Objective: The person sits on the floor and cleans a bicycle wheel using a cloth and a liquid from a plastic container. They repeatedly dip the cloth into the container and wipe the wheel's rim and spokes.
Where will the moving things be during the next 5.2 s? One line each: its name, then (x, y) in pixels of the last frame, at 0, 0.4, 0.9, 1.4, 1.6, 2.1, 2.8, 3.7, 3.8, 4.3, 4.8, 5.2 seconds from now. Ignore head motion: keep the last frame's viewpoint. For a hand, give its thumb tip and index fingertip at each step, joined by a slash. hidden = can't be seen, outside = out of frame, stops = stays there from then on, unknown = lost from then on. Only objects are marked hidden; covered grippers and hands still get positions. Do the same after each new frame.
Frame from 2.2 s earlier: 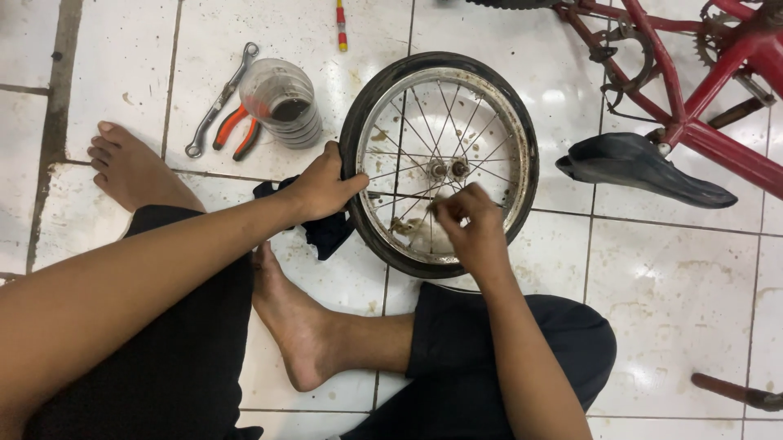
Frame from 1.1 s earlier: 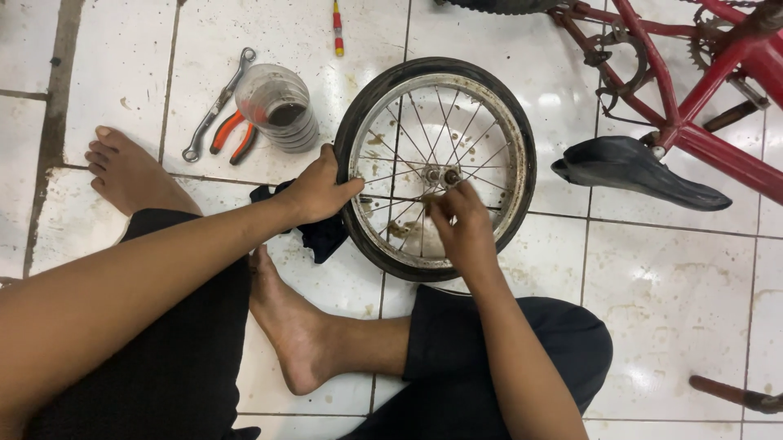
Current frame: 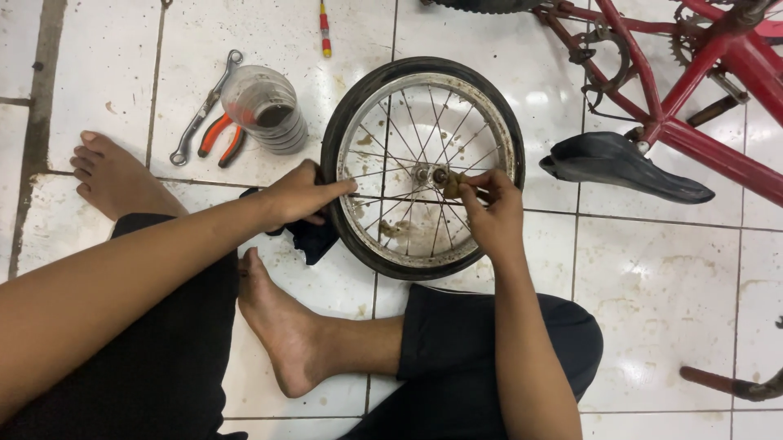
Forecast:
small yellow-brown cleaning cloth: (453, 186) (453, 195) (439, 204) (437, 192) (415, 203) (384, 227) (425, 197) (415, 201) (383, 232) (386, 227) (397, 218) (426, 203)
left hand: (360, 182)/(329, 180) (359, 173)/(334, 172) (371, 196)/(335, 179) (365, 193)/(339, 181) (364, 191)/(344, 181) (366, 190)/(345, 182) (366, 187)/(345, 178) (365, 188)/(343, 178) (366, 189)/(344, 179) (365, 190)/(343, 180) (364, 191)/(342, 181) (357, 163)/(321, 156)
right hand: (461, 186)/(468, 182) (463, 196)/(467, 193) (442, 210)/(451, 200) (437, 201)/(443, 192) (412, 210)/(410, 202) (390, 224)/(385, 220) (426, 202)/(424, 200) (409, 213)/(410, 210) (379, 240)/(380, 236) (383, 238)/(384, 234) (396, 222)/(400, 220) (426, 209)/(431, 201)

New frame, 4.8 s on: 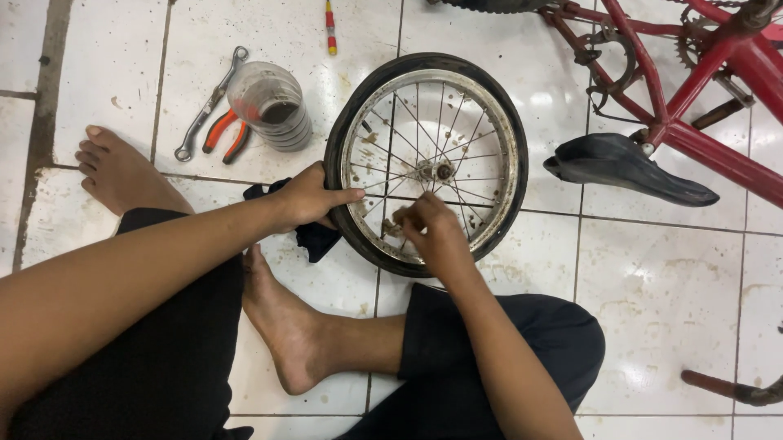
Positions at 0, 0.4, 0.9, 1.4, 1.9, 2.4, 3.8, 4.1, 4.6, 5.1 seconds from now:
small yellow-brown cleaning cloth: (401, 218) (431, 203) (428, 186) (421, 191) (423, 191) (419, 206) (401, 224) (418, 189) (407, 211) (418, 215)
left hand: (369, 191)/(347, 180) (362, 162)/(327, 155) (366, 183)/(344, 183) (359, 183)/(341, 182) (360, 182)/(342, 184) (360, 180)/(342, 181) (359, 183)/(341, 184) (363, 182)/(340, 184) (360, 179)/(340, 183) (358, 162)/(334, 162)
right hand: (401, 222)/(404, 220) (431, 209)/(435, 201) (420, 197)/(420, 191) (418, 200)/(414, 195) (425, 194)/(421, 194) (416, 212)/(416, 209) (401, 233)/(398, 232) (418, 202)/(412, 194) (406, 222)/(399, 215) (424, 228)/(419, 218)

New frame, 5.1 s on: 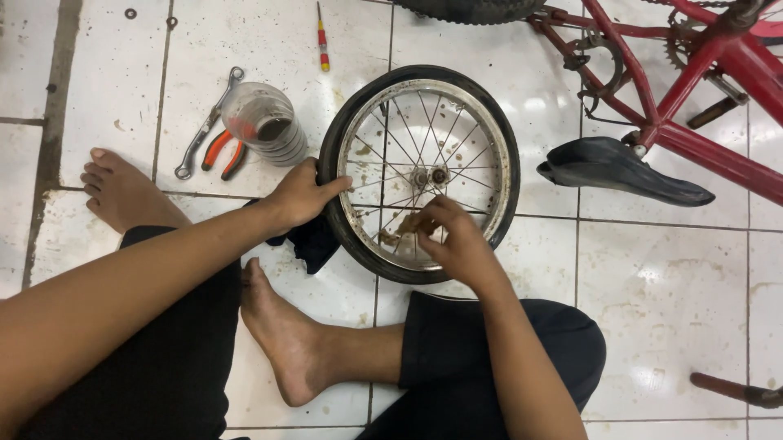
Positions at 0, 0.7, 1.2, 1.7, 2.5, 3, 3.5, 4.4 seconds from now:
small yellow-brown cleaning cloth: (411, 224) (436, 218) (437, 222) (432, 224) (384, 238) (410, 230) hidden hidden
clear ribbed plastic container: (266, 123) (266, 123) (266, 123) (266, 123) (277, 125) (327, 202) (367, 248) (352, 266)
left hand: (351, 173)/(330, 174) (359, 187)/(302, 191) (341, 205)/(309, 196) (316, 209)/(285, 225) (296, 163)/(268, 113) (323, 246)/(319, 175) (351, 278)/(364, 214) (336, 296)/(364, 244)
right hand: (418, 236)/(412, 227) (439, 229)/(439, 218) (436, 231)/(434, 225) (426, 230)/(426, 221) (383, 242)/(386, 233) (412, 231)/(428, 223) (354, 258)/(348, 263) (335, 279)/(339, 277)

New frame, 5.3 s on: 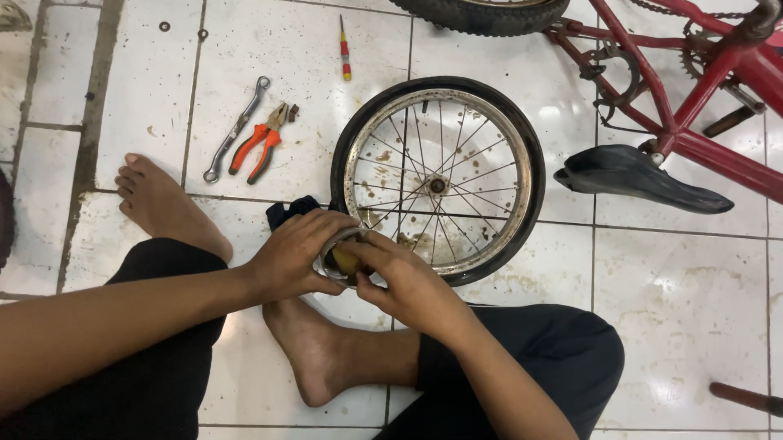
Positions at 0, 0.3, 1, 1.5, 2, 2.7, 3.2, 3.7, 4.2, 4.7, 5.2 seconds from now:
small yellow-brown cleaning cloth: (346, 259) (349, 268) (349, 273) (343, 267) (346, 267) (341, 267) (349, 265) (351, 262) (424, 201) (371, 229) hidden
clear ribbed plastic container: (344, 254) (346, 257) (350, 255) (351, 252) (356, 253) (353, 251) (355, 248) (353, 247) (328, 185) (292, 127) (291, 134)
left hand: (343, 287)/(357, 224) (342, 287)/(356, 225) (344, 287)/(360, 224) (346, 282)/(360, 221) (355, 281)/(370, 221) (352, 277)/(367, 216) (350, 275)/(365, 214) (350, 275)/(365, 214) (340, 224)/(319, 161) (319, 160)/(276, 114) (334, 214)/(312, 218)
right hand: (354, 275)/(339, 255) (356, 284)/(344, 278) (348, 273)/(339, 277) (350, 272)/(338, 259) (346, 275)/(333, 260) (346, 260)/(338, 263) (349, 251)/(341, 259) (354, 254)/(349, 255) (425, 195)/(417, 189) (362, 256)/(371, 226) (393, 274)/(399, 254)

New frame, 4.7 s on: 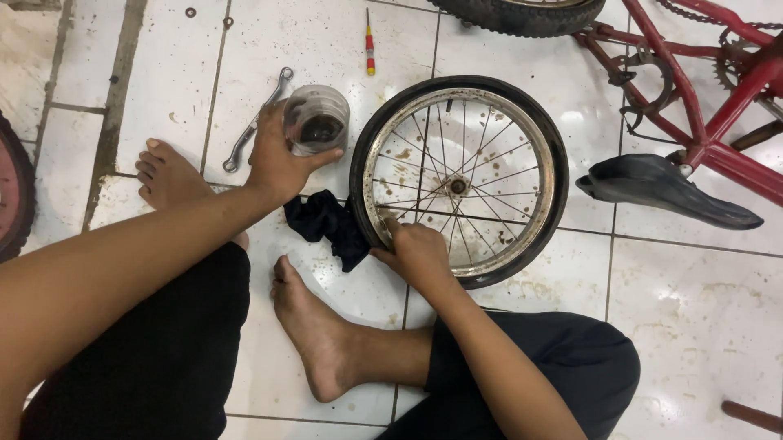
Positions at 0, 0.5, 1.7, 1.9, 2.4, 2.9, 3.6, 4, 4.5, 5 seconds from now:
small yellow-brown cleaning cloth: (388, 227) hidden (416, 107) (412, 109) (448, 97) (405, 117) (388, 147) (385, 146) (395, 127) (443, 100)
left hand: (341, 156)/(301, 107) (351, 210)/(328, 213) (379, 195)/(364, 167) (378, 196)/(362, 164) (378, 189)/(359, 155) (380, 188)/(362, 154) (373, 183)/(360, 133) (373, 181)/(363, 146) stops
right hand: (378, 254)/(388, 225) (407, 273)/(413, 253) (409, 115)/(410, 104) (401, 123)/(404, 109) (441, 100)/(445, 92) (396, 126)/(397, 119) (379, 155)/(383, 150) (382, 155)/(385, 147) (390, 138)/(395, 129) (438, 107)/(442, 100)

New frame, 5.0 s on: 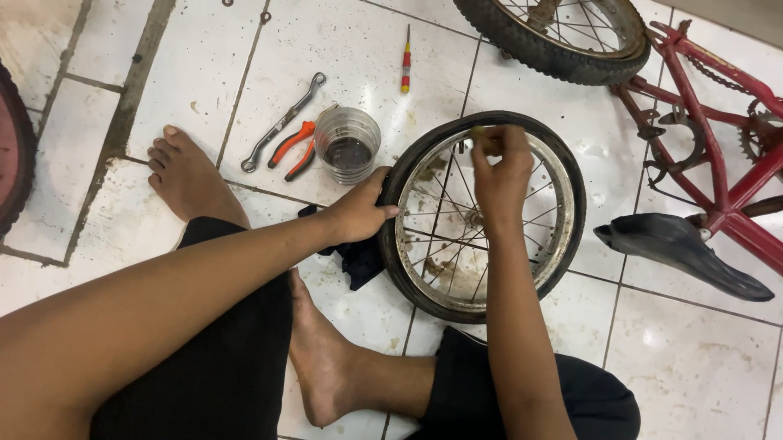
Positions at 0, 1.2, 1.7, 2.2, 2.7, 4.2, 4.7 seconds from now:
small yellow-brown cleaning cloth: (483, 137) (417, 178) (411, 214) (414, 277) (451, 299) (476, 310) (499, 238)
left hand: (398, 208)/(395, 171) (397, 200)/(395, 162) (405, 200)/(406, 162) (393, 205)/(394, 169) (386, 213)/(384, 176) (386, 225)/(379, 192) (401, 242)/(388, 195)
right hand: (477, 143)/(482, 138) (412, 187)/(416, 184) (408, 221)/(411, 217) (413, 287)/(415, 281) (449, 311)/(450, 305) (471, 317)/(475, 312) (495, 241)/(496, 233)

